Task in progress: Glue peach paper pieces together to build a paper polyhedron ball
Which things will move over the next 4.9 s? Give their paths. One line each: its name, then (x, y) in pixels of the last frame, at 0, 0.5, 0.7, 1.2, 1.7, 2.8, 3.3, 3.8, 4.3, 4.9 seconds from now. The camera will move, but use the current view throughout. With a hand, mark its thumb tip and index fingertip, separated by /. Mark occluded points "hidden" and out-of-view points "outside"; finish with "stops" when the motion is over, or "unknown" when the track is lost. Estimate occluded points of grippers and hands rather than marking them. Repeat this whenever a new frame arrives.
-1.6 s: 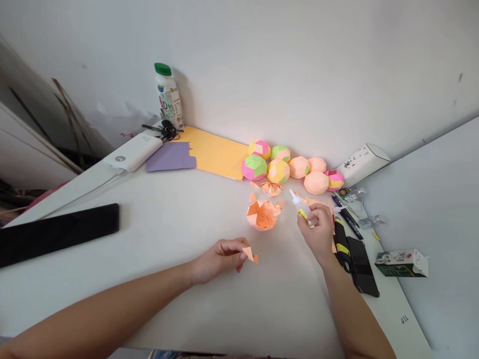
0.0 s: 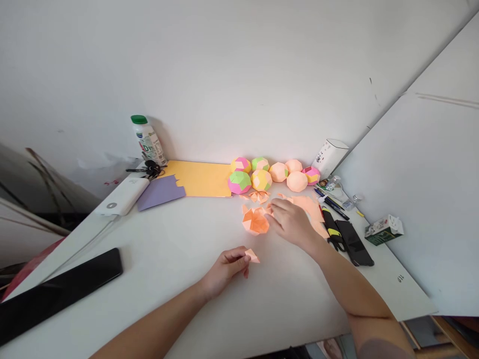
unfinished peach paper ball: (255, 221) (255, 221) (255, 221) (255, 221) (248, 238) (248, 259) (249, 260) (251, 263) stops
small folded peach paper piece: (252, 256) (250, 252) (250, 251) (279, 214) (270, 227) (261, 249) (257, 243) (254, 248) (255, 253) (256, 259)
small folded peach paper piece: (267, 210) (270, 223) (271, 228) (274, 241) stops
left hand: (251, 255)/(258, 263) (251, 254)/(253, 267) (252, 255)/(255, 266) (231, 229)/(234, 220) (226, 226)/(248, 228) (253, 281)/(250, 232) (254, 281)/(251, 233) (255, 288)/(252, 234) (255, 286)/(252, 236) (258, 290)/(253, 237)
right hand: (266, 214)/(269, 218) (255, 255)/(257, 251) (251, 254)/(255, 257) (278, 210)/(282, 214) (274, 219)/(274, 228) (266, 245)/(267, 251) (263, 244)/(263, 246) (260, 251)/(258, 255) (259, 252)/(256, 253) (257, 255)/(256, 258)

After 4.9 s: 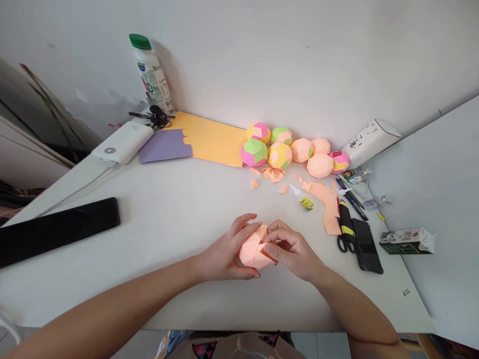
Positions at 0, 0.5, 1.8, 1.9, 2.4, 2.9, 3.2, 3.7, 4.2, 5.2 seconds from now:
unfinished peach paper ball: (256, 248) (256, 249) (256, 247) (256, 248) (254, 247) (255, 245) (260, 257) (262, 267) (263, 273) (263, 271)
small folded peach paper piece: (263, 249) (263, 251) (266, 248) (266, 249) (265, 248) (265, 242) (262, 239) (260, 256) (257, 258) (255, 265)
left hand: (258, 279)/(263, 223) (260, 276)/(262, 224) (258, 273)/(262, 224) (259, 272)/(261, 224) (260, 272)/(261, 223) (258, 262)/(257, 219) (254, 260)/(256, 222) (259, 261)/(262, 252) (259, 267)/(262, 254) (260, 275)/(265, 269)
right hand: (266, 247)/(263, 248) (263, 246)/(269, 248) (259, 250)/(266, 251) (260, 249)/(267, 251) (260, 255)/(268, 252) (267, 239)/(262, 236) (270, 242)/(258, 225) (267, 250)/(254, 237) (273, 261)/(262, 250) (275, 264)/(262, 261)

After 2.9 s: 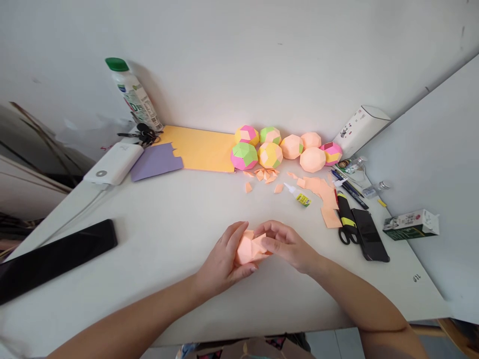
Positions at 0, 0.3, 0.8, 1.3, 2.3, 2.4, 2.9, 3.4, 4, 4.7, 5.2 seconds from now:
unfinished peach paper ball: (250, 248) (256, 260) (258, 270) (260, 276) (261, 274) (261, 275) (260, 276) (261, 278) (262, 281) (262, 283) (261, 285)
small folded peach paper piece: (258, 244) (255, 242) (255, 259) (253, 262) (251, 269) (251, 269) (251, 269) (251, 269) (248, 272) stops
left hand: (255, 266)/(250, 223) (250, 264)/(250, 225) (254, 265)/(258, 255) (255, 270)/(259, 257) (257, 279)/(263, 272) (257, 279)/(262, 274) (257, 279)/(261, 274) (258, 281)/(261, 275) (259, 281)/(257, 282) (258, 281)/(260, 283) (256, 277)/(257, 285)
right hand: (260, 242)/(256, 239) (263, 244)/(251, 228) (261, 253)/(249, 241) (268, 264)/(256, 253) (271, 266)/(257, 265) (271, 267)/(256, 267) (272, 268)/(257, 270) (270, 275)/(256, 272) (260, 262)/(254, 257) (261, 273)/(251, 262) (260, 274)/(250, 266)

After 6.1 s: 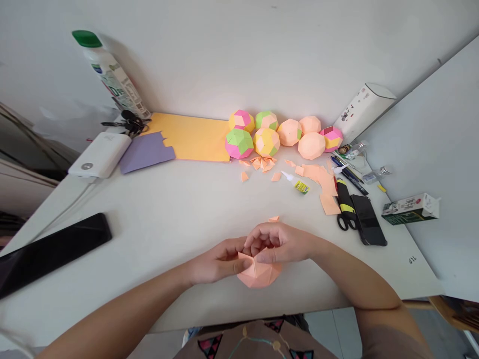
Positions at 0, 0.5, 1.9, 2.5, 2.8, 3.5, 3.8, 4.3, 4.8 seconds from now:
unfinished peach paper ball: (259, 271) (258, 273) (257, 272) (262, 244) (262, 237) (251, 243) (250, 245) stops
left hand: (251, 261)/(261, 263) (254, 259)/(262, 264) (255, 261)/(263, 262) (238, 222)/(246, 216) (241, 230)/(265, 219) (241, 232)/(246, 215) (243, 234)/(247, 218) stops
right hand: (258, 262)/(247, 252) (260, 270)/(246, 253) (258, 269)/(245, 251) (263, 233)/(258, 218) (268, 227)/(266, 210) (260, 240)/(255, 228) (257, 242)/(254, 230) (255, 250)/(252, 234) (253, 249)/(252, 232)

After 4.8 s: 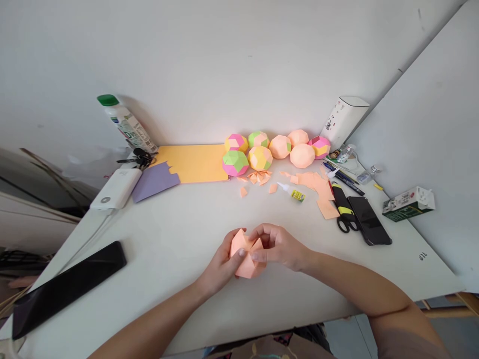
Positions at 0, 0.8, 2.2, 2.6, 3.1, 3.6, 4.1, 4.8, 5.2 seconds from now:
small glue bottle with yellow label: (294, 193) (294, 193) (294, 193) (294, 193) (286, 191) (301, 180) (287, 214) (282, 231) (284, 232)
unfinished peach paper ball: (249, 256) (251, 251) (263, 265) (264, 271) (252, 275) (249, 267) (246, 261) (243, 263) (242, 263)
left hand: (246, 244)/(247, 231) (244, 247)/(245, 228) (250, 262)/(255, 237) (255, 264)/(253, 268) (249, 255)/(245, 265) (244, 249)/(246, 258) (240, 249)/(241, 250) (239, 245)/(241, 251) (238, 245)/(241, 249)
right hand: (251, 257)/(251, 242) (253, 252)/(254, 235) (262, 267)/(253, 247) (256, 258)/(251, 250) (280, 203)/(279, 199) (294, 185)/(297, 177) (279, 225)/(272, 209) (276, 240)/(266, 227) (278, 241)/(267, 228)

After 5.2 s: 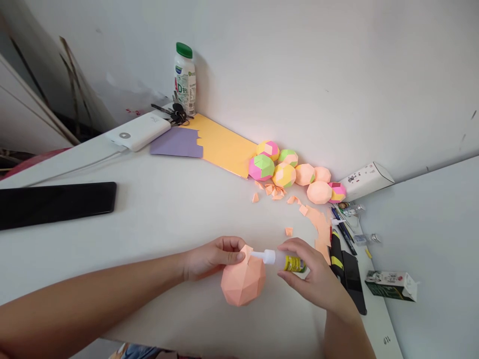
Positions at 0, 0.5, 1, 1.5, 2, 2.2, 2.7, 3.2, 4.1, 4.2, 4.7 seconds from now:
small glue bottle with yellow label: (283, 260) (281, 258) (283, 261) (282, 260) (284, 264) (280, 267) (294, 234) (301, 215) (297, 216) stops
unfinished peach paper ball: (243, 277) (240, 280) (240, 280) (239, 281) (240, 281) (240, 281) (241, 281) (246, 283) (246, 286) (245, 288) (242, 292)
left hand: (247, 256)/(244, 260) (248, 259)/(244, 263) (248, 257)/(244, 262) (249, 258)/(245, 264) (248, 257)/(244, 263) (248, 258)/(245, 264) (248, 259)/(243, 264) (247, 262)/(244, 267) (246, 269)/(244, 277) (246, 272)/(243, 279) (247, 274)/(244, 279)
right hand: (282, 269)/(278, 251) (278, 266)/(274, 250) (283, 269)/(280, 255) (279, 266)/(275, 256) (282, 272)/(280, 258) (279, 275)/(275, 262) (287, 238)/(291, 227) (296, 219)/(300, 211) (273, 252)/(266, 252) (266, 256)/(257, 257) (259, 277)/(256, 266)

